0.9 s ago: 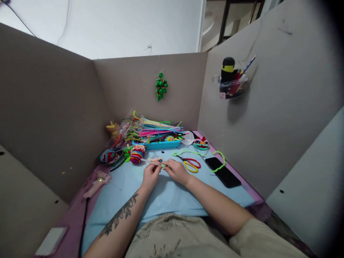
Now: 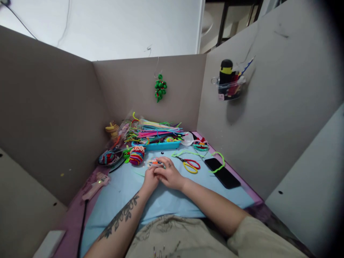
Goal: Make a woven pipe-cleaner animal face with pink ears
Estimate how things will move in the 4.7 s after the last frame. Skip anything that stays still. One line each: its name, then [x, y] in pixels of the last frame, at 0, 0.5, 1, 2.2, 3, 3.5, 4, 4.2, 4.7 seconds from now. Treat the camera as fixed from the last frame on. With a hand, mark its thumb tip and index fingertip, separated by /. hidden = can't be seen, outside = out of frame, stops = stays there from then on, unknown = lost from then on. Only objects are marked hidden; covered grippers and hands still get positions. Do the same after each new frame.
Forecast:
light green pipe cleaner: [141, 175] [140, 175] [163, 167] [165, 171] [164, 169] [164, 166] stops
left hand: [159, 173]/[163, 168] [162, 172]/[163, 173] [161, 167]/[161, 168] [163, 171]/[165, 172] [162, 169]/[164, 169] [162, 168]/[163, 168] stops
right hand: [159, 177]/[154, 173] [162, 172]/[160, 173] [189, 147]/[186, 150] [167, 171]/[166, 173] [165, 169]/[164, 171] [166, 163]/[168, 166] [166, 164]/[166, 165] [166, 165]/[166, 165] [165, 166]/[167, 169]

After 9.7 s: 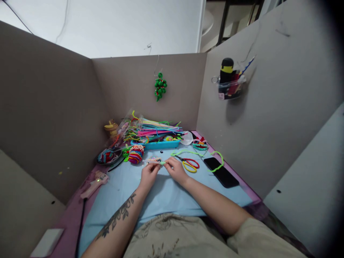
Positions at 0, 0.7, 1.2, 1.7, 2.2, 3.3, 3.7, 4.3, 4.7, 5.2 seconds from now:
thin gray rod: [154, 165] [155, 166] hidden hidden hidden hidden hidden hidden [168, 168] [169, 168]

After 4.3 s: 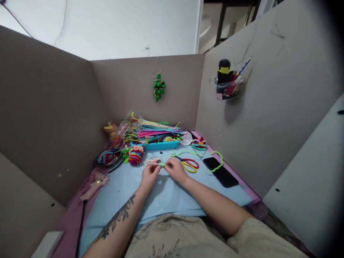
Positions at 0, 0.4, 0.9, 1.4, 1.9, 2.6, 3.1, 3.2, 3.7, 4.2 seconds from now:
right hand: [165, 165]/[167, 168] [165, 168]/[166, 169] [163, 168]/[160, 167] [166, 164]/[165, 167] [166, 164]/[166, 166] [164, 167]/[163, 166] [165, 166]/[163, 168] [165, 164]/[164, 167] [166, 164]/[166, 166] [166, 166]/[168, 168]

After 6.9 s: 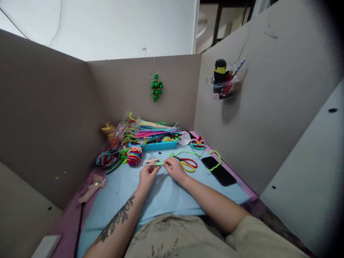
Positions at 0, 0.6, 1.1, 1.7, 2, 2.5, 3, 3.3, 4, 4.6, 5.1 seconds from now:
left hand: [160, 167]/[159, 164] [159, 166]/[159, 164] [158, 165]/[158, 164] [159, 166]/[156, 162] [158, 166]/[156, 163] [156, 164]/[156, 163] [154, 163]/[156, 164] [152, 163]/[156, 164] [153, 163]/[156, 164] [154, 163]/[157, 163] [156, 165]/[158, 165]
right hand: [164, 164]/[163, 165] [165, 164]/[165, 165] [164, 167]/[164, 165] [164, 165]/[163, 166] [164, 164]/[163, 166] [163, 166]/[163, 168] [162, 168]/[163, 169] [161, 171]/[160, 170] [160, 169]/[163, 172] [158, 171]/[157, 170] [159, 168]/[159, 170]

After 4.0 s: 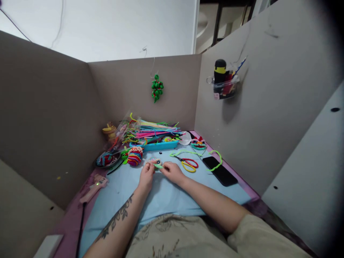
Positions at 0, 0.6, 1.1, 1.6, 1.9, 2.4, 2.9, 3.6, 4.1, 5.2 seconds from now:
thin gray rod: hidden [164, 170] [168, 176] [172, 183] [169, 179] [170, 180] [172, 181] hidden hidden hidden
left hand: [153, 163]/[156, 164] [154, 163]/[157, 163] [157, 165]/[158, 165] [160, 167]/[164, 163] [160, 168]/[161, 166] [159, 167]/[161, 163] [158, 168]/[161, 166] [153, 163]/[156, 162] [158, 166]/[157, 162] [154, 164]/[158, 161]
right hand: [161, 169]/[163, 172] [159, 171]/[157, 170] [160, 168]/[160, 170] [160, 171]/[163, 178] [159, 171]/[162, 177] [160, 170]/[161, 175] [162, 173]/[165, 181] [161, 166]/[158, 166] [161, 168]/[162, 175] [160, 168]/[162, 176]

